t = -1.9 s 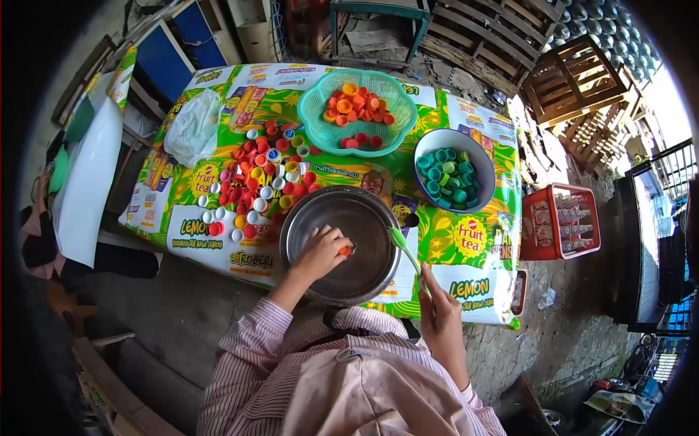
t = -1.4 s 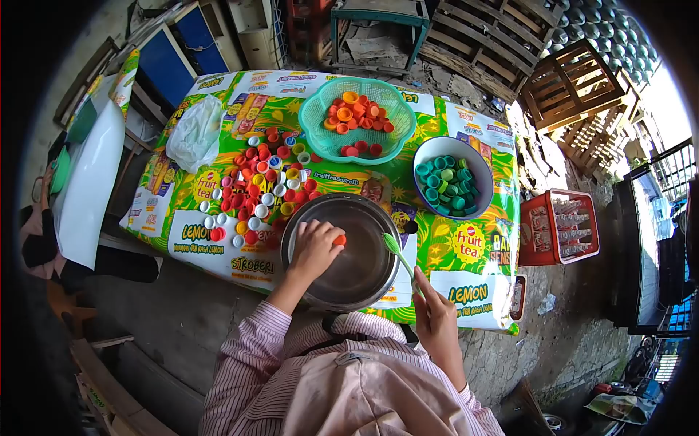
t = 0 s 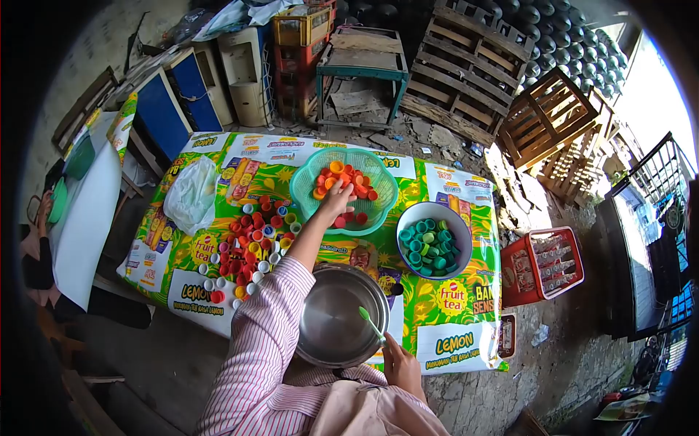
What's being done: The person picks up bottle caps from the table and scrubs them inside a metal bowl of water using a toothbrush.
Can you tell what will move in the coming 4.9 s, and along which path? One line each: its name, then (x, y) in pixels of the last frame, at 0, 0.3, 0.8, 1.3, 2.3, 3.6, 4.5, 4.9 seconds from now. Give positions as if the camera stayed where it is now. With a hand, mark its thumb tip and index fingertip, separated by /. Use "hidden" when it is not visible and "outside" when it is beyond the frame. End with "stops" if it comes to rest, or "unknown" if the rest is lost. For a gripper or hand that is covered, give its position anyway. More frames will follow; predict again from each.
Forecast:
green toothbrush: (376, 329) (376, 330) (371, 331) (377, 333) (368, 326) (342, 311) (401, 325) (368, 325)
orange bottle cap: hidden hidden hidden (278, 204) (272, 260) (342, 321) (338, 306) (340, 304)
left hand: (351, 183)/(341, 179) (284, 203)/(280, 198) (261, 244)/(258, 237) (271, 210)/(277, 197) (275, 268)/(269, 255) (334, 323)/(345, 312) (336, 313)/(339, 302) (336, 309)/(340, 296)
right hand: (385, 350)/(387, 332) (385, 351)/(387, 334) (380, 352)/(381, 332) (382, 353)/(385, 335) (378, 350)/(376, 327) (348, 333)/(343, 311) (388, 352)/(398, 330) (382, 348)/(378, 324)

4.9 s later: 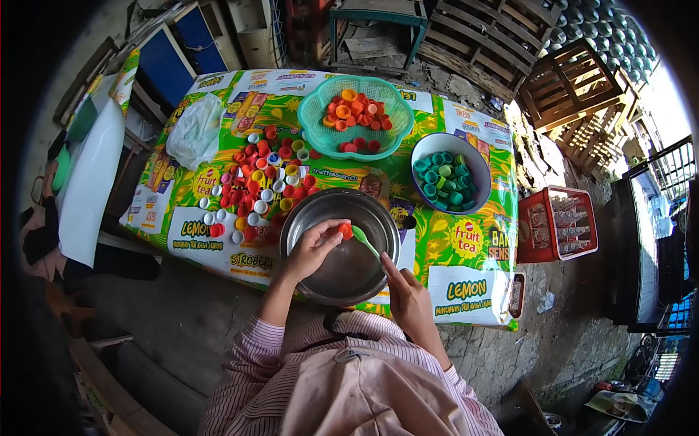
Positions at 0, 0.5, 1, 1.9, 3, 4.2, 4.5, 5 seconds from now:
green toothbrush: (376, 254) (367, 252) (374, 249) (376, 247) (390, 246) (394, 253) (387, 252) (380, 264)
orange bottle cap: (346, 230) (344, 228) (343, 231) (345, 225) (348, 220) (347, 254) (340, 245) (330, 252)
left hand: (341, 235)/(347, 221) (340, 233)/(347, 223) (341, 230)/(347, 227) (337, 226)/(346, 219) (339, 219)/(354, 211) (343, 256)/(346, 245) (339, 250)/(341, 239) (331, 257)/(334, 243)
right hand: (391, 283)/(387, 253) (385, 281)/(377, 251) (386, 280)/(383, 249) (390, 281)/(387, 248) (397, 284)/(396, 253) (404, 285)/(404, 257) (400, 284)/(398, 259) (396, 292)/(388, 265)

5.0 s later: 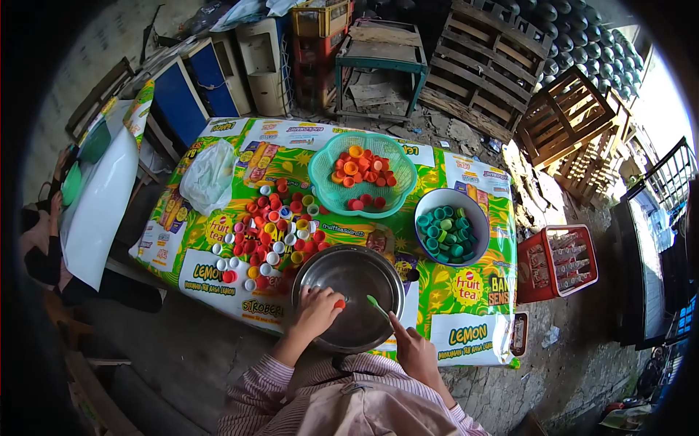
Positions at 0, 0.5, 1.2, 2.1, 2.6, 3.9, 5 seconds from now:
green toothbrush: (386, 315) (391, 310) (388, 314) (382, 314) (374, 312) (403, 316) (377, 309)
orange bottle cap: (340, 304) (351, 293) (361, 253) hidden hidden hidden hidden
orange bottle cap: hidden hidden hidden hidden (256, 260) (346, 298) (352, 292)
left hand: (341, 309)/(343, 296) (349, 302)/(349, 288) (350, 258)/(360, 240) (244, 226)/(243, 220) (263, 264)/(257, 256) (347, 306)/(343, 263) (352, 300)/(314, 253)
right hand: (401, 340)/(394, 316) (400, 337)/(400, 309) (397, 339)/(398, 316) (391, 338)/(391, 315) (386, 337)/(383, 312) (409, 341)/(414, 318) (389, 332)/(388, 310)

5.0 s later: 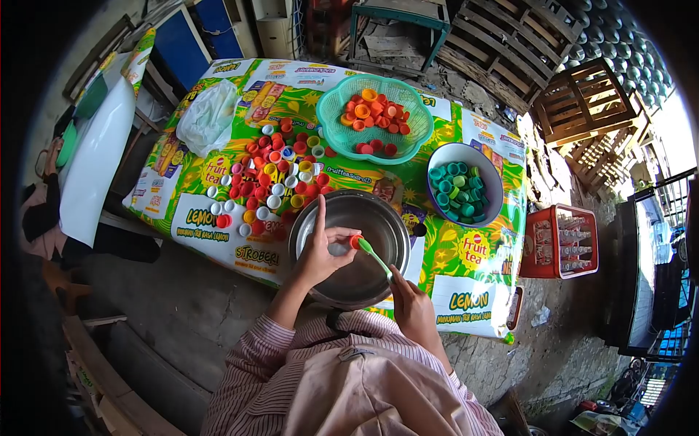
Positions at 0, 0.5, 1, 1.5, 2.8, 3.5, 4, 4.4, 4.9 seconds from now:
orange bottle cap: (356, 242) (356, 244) (350, 245) (350, 252) (355, 247) (354, 246) (346, 243) (355, 249) (350, 256)
left hand: (355, 251)/(317, 196) (353, 253)/(314, 197) (351, 255)/(318, 197) (352, 259)/(320, 202) (358, 253)/(325, 192) (357, 252)/(321, 192) (351, 255)/(337, 206) (356, 256)/(361, 240) (353, 263)/(356, 250)

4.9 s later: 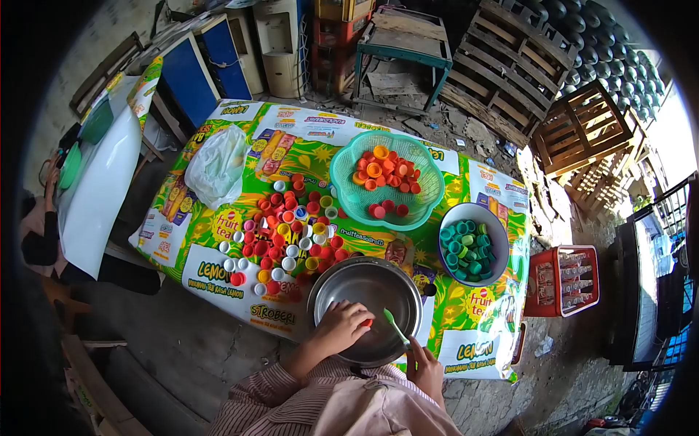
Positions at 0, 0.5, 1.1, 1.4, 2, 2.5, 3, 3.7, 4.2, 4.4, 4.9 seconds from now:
green toothbrush: (401, 335) (395, 338) (398, 337) (397, 335) (396, 333) (395, 329) (395, 332) (413, 330) (408, 327) (387, 329) (387, 325)
orange bottle cap: (367, 323) (405, 165) hidden hidden hidden hidden hidden hidden hidden hidden hidden
orange bottle cap: (298, 185) (298, 185) (300, 179) (302, 182) (305, 175) (282, 278) (274, 308) (368, 315) (368, 305) (372, 307) (373, 306)
left hand: (370, 329)/(373, 317) (407, 170)/(399, 156) (308, 191)/(296, 174) (309, 194)/(298, 180) (307, 180)/(304, 163) (288, 284)/(280, 260) (286, 313)/(268, 290) (368, 320)/(379, 296) (367, 304)/(368, 295) (366, 307)/(370, 298) (367, 309)/(371, 301)
right hand: (408, 353)/(410, 337) (402, 356)/(404, 340) (406, 358)/(404, 341) (407, 355)/(404, 340) (407, 356)/(405, 340) (408, 348)/(404, 330) (406, 348)/(402, 332) (421, 350)/(422, 334) (416, 349)/(418, 329) (403, 350)/(400, 329) (401, 349)/(396, 329)

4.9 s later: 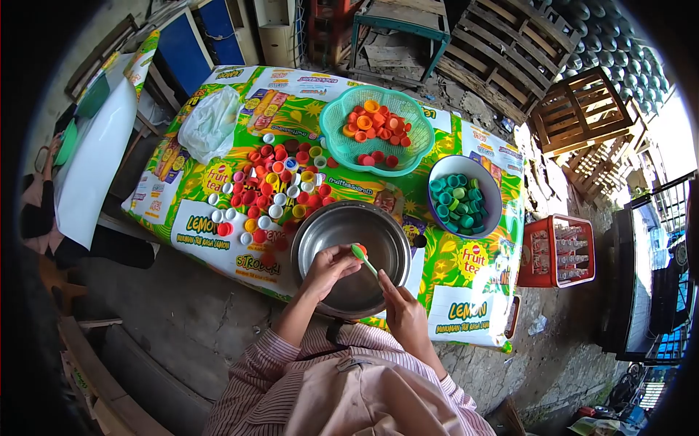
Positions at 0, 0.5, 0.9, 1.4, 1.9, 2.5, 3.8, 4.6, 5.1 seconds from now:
green toothbrush: (372, 269) (387, 266) (382, 267) (381, 266) (385, 267) (376, 268) (374, 275) (389, 276) (393, 279)
orange bottle cap: (359, 251) (358, 252) (359, 258) (359, 260) (360, 255) (358, 248) (358, 250) (347, 250) (348, 267)
left hand: (353, 253)/(357, 246) (354, 254)/(359, 248) (353, 256)/(354, 248) (354, 256)/(355, 246) (355, 254)/(356, 244) (350, 247)/(358, 239) (347, 253)/(357, 241) (350, 261)/(352, 241) (354, 274)/(357, 262)
right hand: (388, 297)/(383, 273) (394, 295)/(395, 270) (390, 297)/(390, 270) (390, 297)/(389, 271) (390, 297)/(392, 271) (386, 298)/(386, 272) (383, 303)/(385, 280) (397, 304)/(399, 278) (400, 306)/(403, 278)

